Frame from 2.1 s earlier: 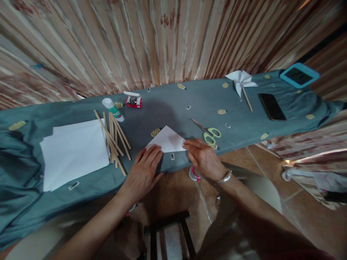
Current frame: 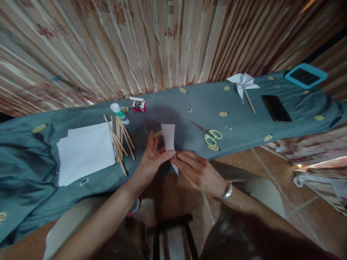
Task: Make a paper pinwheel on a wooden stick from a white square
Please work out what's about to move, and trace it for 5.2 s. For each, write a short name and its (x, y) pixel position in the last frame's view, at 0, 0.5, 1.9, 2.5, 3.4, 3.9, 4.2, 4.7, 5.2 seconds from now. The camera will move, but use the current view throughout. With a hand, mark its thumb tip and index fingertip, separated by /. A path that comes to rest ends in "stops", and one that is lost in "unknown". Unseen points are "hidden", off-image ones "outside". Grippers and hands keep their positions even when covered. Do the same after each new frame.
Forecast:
creased white paper square: (170, 144) (155, 143) (171, 149) (168, 147) (167, 148) stops
left hand: (172, 150)/(153, 129) (173, 148)/(163, 137) (153, 157)/(168, 146) (164, 176)/(171, 158) (155, 159)/(158, 160) (153, 159)/(156, 148) (172, 173)/(175, 157) (173, 178)/(174, 157) (173, 177)/(173, 157)
right hand: (181, 168)/(169, 162) (178, 168)/(169, 167) (191, 148)/(181, 139) (181, 168)/(170, 157) (178, 145)/(177, 149) (174, 141)/(175, 141) (174, 141)/(175, 140) (173, 140)/(174, 138) (172, 140)/(174, 138)

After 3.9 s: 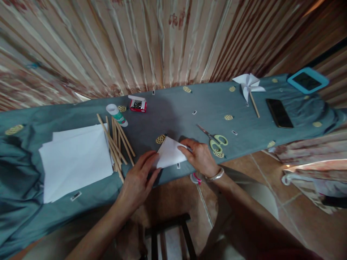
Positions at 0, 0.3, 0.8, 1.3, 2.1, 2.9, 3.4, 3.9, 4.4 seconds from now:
left hand: (157, 168)/(160, 156) (176, 183)/(181, 166) (177, 186)/(179, 164) (177, 186)/(177, 164) (175, 184)/(177, 164) (174, 183)/(177, 165) (174, 180)/(177, 164) (150, 186)/(157, 171) (144, 192)/(149, 176)
right hand: (179, 147)/(179, 146) (179, 147)/(179, 145) (178, 146)/(178, 143) (177, 146)/(178, 143) (178, 158)/(178, 146) (187, 153)/(192, 138) (185, 172)/(175, 164) (183, 173)/(174, 163) (182, 174)/(175, 162)

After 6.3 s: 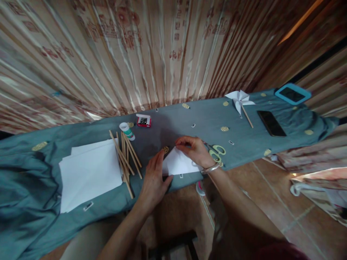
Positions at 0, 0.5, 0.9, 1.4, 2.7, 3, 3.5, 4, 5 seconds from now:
creased white paper square: (177, 162) (172, 157) (169, 148) (170, 150) (172, 150) (161, 140) (151, 134) (157, 139) (160, 141)
scissors with light green handles: (211, 148) (211, 148) (211, 148) (211, 148) (206, 144) (202, 145) (196, 169) (194, 171) (193, 170)
left hand: (169, 173)/(166, 151) (165, 164)/(166, 153) (163, 160)/(166, 161) (167, 167)/(171, 159) (161, 159)/(164, 153) (151, 151)/(153, 146) (144, 148)/(142, 142) (149, 152)/(148, 145) (151, 153)/(151, 146)
right hand: (177, 146)/(175, 146) (173, 151)/(172, 147) (182, 152)/(178, 152) (191, 156)/(180, 157) (209, 147)/(209, 143) (205, 154)/(199, 147) (202, 177)/(189, 169) (200, 183)/(186, 173) (200, 183)/(187, 173)

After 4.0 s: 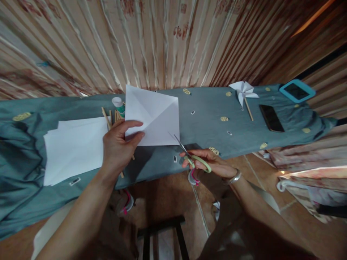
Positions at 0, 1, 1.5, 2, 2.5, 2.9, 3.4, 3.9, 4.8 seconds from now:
creased white paper square: (152, 118) (155, 122) (155, 122) (154, 122) (154, 122) (154, 121) (153, 122) (160, 126) (161, 127)
left hand: (143, 132)/(142, 124) (145, 133)/(145, 126) (144, 133)/(145, 126) (144, 134)/(144, 127) (144, 134)/(145, 126) (144, 134)/(144, 126) (146, 134)/(145, 127) (149, 138)/(150, 130) (150, 139)/(151, 131)

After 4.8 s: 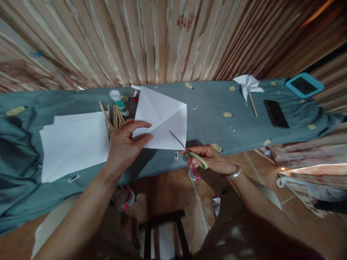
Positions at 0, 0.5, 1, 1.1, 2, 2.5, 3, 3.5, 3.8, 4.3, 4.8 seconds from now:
right hand: (189, 162)/(180, 155) (188, 161)/(181, 156) (190, 161)/(184, 159) stops

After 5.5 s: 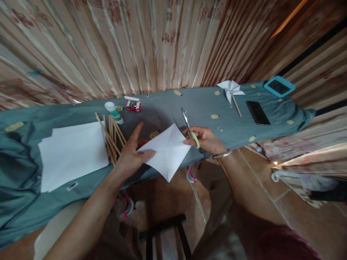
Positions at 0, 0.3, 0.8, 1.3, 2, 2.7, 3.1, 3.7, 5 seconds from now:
creased white paper square: (167, 150) (161, 138) (156, 130) (156, 134) (129, 120) (139, 121) (141, 122) stops
scissors with light green handles: (189, 129) (190, 126) (186, 122) (181, 123) (178, 146) (181, 150) (180, 150) stops
left hand: (156, 151)/(141, 125) (146, 138)/(136, 123) (152, 144)/(150, 143) (153, 142)/(141, 124) (130, 136)/(125, 122) (139, 137)/(132, 123) (140, 139)/(133, 124) (139, 139)/(132, 124) (140, 139)/(135, 124)
right hand: (183, 143)/(183, 135) (181, 137)/(184, 130) (175, 134)/(179, 127) (172, 136)/(175, 130) (175, 155)/(173, 153) (179, 162)/(176, 157) (179, 163)/(175, 158) stops

